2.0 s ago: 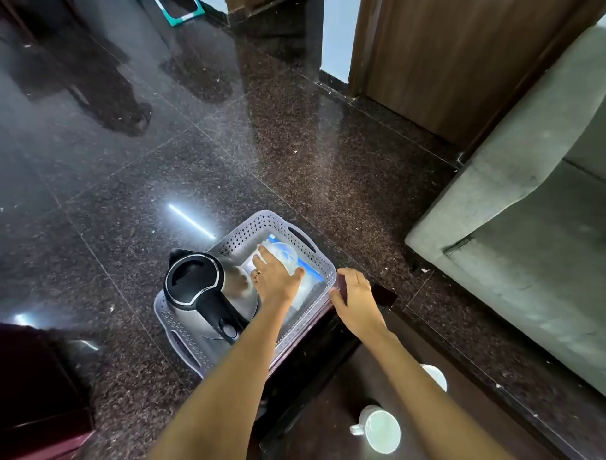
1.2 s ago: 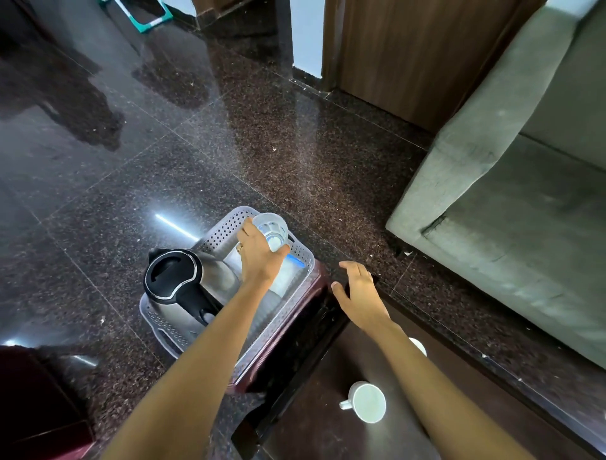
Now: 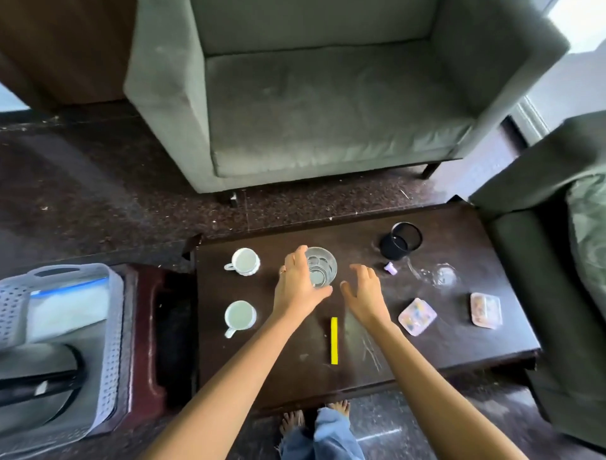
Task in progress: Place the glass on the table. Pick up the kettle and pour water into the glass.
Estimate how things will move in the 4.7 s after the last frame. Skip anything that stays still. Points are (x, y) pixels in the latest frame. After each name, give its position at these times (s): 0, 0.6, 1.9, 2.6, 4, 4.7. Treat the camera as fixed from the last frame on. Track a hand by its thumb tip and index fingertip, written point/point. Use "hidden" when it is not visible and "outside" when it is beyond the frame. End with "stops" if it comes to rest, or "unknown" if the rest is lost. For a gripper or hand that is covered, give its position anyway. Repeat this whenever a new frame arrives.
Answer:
clear drinking glass: (319, 267) (366, 298) (362, 307) stops
steel electric kettle: (36, 387) (36, 387) (36, 387) (36, 387) (35, 312) (321, 307)
left hand: (331, 287)/(305, 247) (375, 317)/(355, 279) (269, 285)/(240, 266) (22, 435)/outside outside (288, 359)/(266, 330)
right hand: (344, 283)/(350, 268) (391, 310)/(387, 292) (296, 272)/(290, 256) (29, 370)/(44, 352) (8, 301)/(51, 334) (377, 306)/(391, 343)

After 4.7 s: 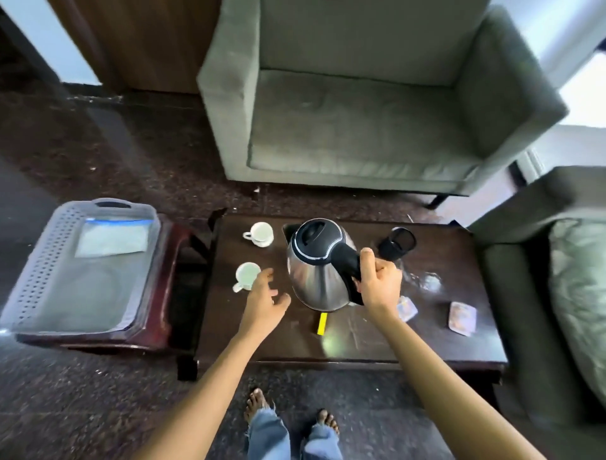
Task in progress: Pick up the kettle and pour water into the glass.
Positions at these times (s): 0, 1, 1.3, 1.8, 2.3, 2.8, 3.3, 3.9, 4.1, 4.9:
steel electric kettle: (321, 265) (407, 330) (404, 330) (407, 329) (407, 326) (411, 327) (415, 328) stops
left hand: (287, 295)/(275, 272) (401, 332)/(381, 316) (390, 325)/(380, 319) (394, 315)/(382, 322) (387, 307)/(377, 318) (389, 303)/(381, 320) (393, 304)/(386, 323) stops
right hand: (365, 249)/(371, 283) (415, 295)/(419, 323) (404, 290)/(411, 316) (401, 282)/(409, 308) (394, 273)/(405, 301) (398, 269)/(408, 297) (399, 268)/(412, 297) (399, 267)/(413, 297) (398, 269)/(410, 298) (398, 271)/(408, 301)

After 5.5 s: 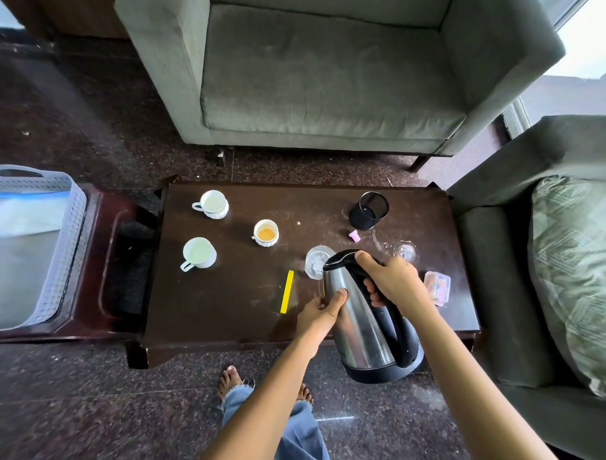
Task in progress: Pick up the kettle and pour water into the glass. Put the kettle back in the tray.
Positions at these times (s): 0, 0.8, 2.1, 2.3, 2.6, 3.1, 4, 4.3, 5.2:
clear drinking glass: (317, 261) (317, 261) (317, 261) (317, 261) (317, 261) (317, 261) (317, 264) (317, 256) (305, 196)
steel electric kettle: (369, 318) (336, 316) (9, 262) (8, 262) outside outside stops
left hand: (346, 287)/(338, 304) (315, 315)/(303, 288) outside outside outside (136, 251)/(139, 244) (294, 263)/(297, 260) (293, 244)/(296, 240) (292, 215)/(293, 211)
right hand: (358, 253)/(366, 284) (360, 319)/(357, 346) outside outside outside (126, 205)/(142, 193) (309, 278)/(326, 244) (308, 269)/(323, 239) (298, 210)/(311, 181)

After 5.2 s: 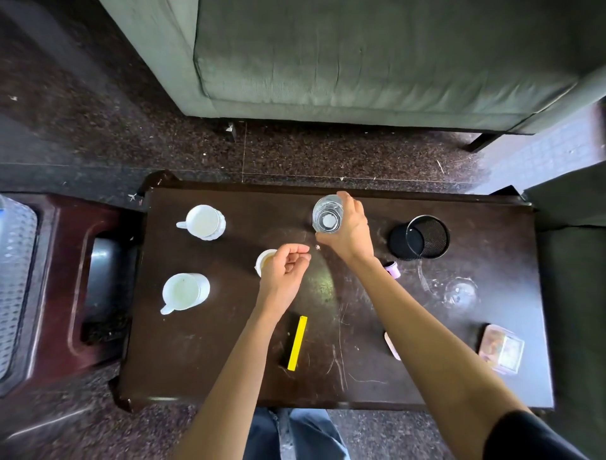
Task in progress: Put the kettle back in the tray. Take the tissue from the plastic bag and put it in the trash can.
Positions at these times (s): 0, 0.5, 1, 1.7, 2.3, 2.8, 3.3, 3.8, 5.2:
clear plastic bag with blue zip: outside outside outside outside outside outside (157, 255) (244, 312) (233, 349)
white folded tissue: outside outside outside outside outside outside (168, 248) (259, 303) (221, 331)
left hand: (306, 256)/(309, 250) (288, 255)/(291, 247) (133, 274)/(134, 264) (32, 292)/(26, 287) (42, 291)/(47, 287) (43, 275)/(50, 266) (145, 261)/(158, 249) (231, 308)/(219, 323) (250, 340)/(248, 342)
right hand: (317, 237)/(338, 195) (302, 236)/(334, 177) (137, 230)/(148, 185) outside (3, 244)/outside (9, 224)/outside (194, 284)/(197, 263) (292, 298)/(275, 287) (261, 356)/(259, 344)

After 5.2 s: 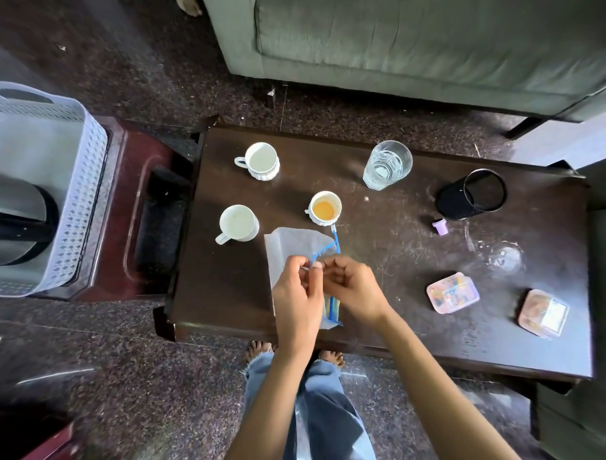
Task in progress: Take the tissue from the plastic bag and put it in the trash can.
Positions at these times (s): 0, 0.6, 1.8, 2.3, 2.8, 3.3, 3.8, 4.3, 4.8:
clear plastic bag with blue zip: (298, 266) (309, 278) (315, 279) (292, 277) (282, 285) stops
white folded tissue: (284, 251) (291, 274) (295, 277) (344, 269) (336, 272) (336, 241) (340, 251) (333, 258) (331, 257)
left hand: (315, 260)/(311, 263) (271, 270)/(263, 258) (277, 262)/(285, 264) (238, 272)/(240, 276) (309, 261)/(320, 262) (336, 261)/(336, 239) (346, 264)/(341, 241) (321, 242)/(336, 242) (323, 239)/(328, 241)
right hand: (318, 282)/(317, 270) (318, 292)/(321, 286) (312, 274)/(309, 270) (353, 258)/(353, 262) (350, 266)/(345, 259) (338, 264)/(341, 239) (354, 255)/(327, 249) (353, 244)/(321, 248) (332, 258)/(321, 242)

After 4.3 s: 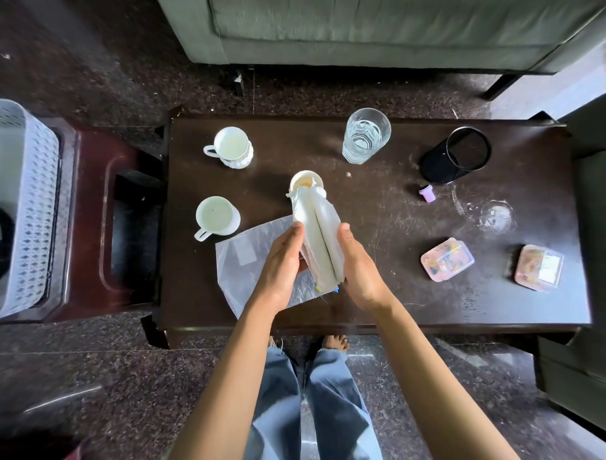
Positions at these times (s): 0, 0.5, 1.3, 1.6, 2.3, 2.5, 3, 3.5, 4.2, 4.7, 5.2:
white folded tissue: (318, 237) (316, 236) (317, 235) (314, 233) (316, 228) (319, 226) (324, 227) (333, 224) (345, 217) (359, 219) (359, 219)
left hand: (304, 222)/(320, 220) (305, 218)/(310, 219) (289, 222)/(303, 217) (286, 221)/(304, 214) (284, 216)/(302, 218) (273, 210)/(289, 212) (291, 215)/(310, 215) (310, 213)/(334, 217) (346, 210)/(348, 207) (335, 212)/(343, 205) (326, 210)/(330, 204)
right hand: (337, 219)/(306, 229) (317, 237)/(304, 222) (349, 220)/(318, 225) (339, 220)/(308, 224) (336, 233)/(327, 219) (351, 229)/(345, 223) (352, 233)/(350, 197) (312, 243)/(331, 225) (350, 224)/(338, 239) (395, 214)/(379, 226) (404, 220)/(406, 202)

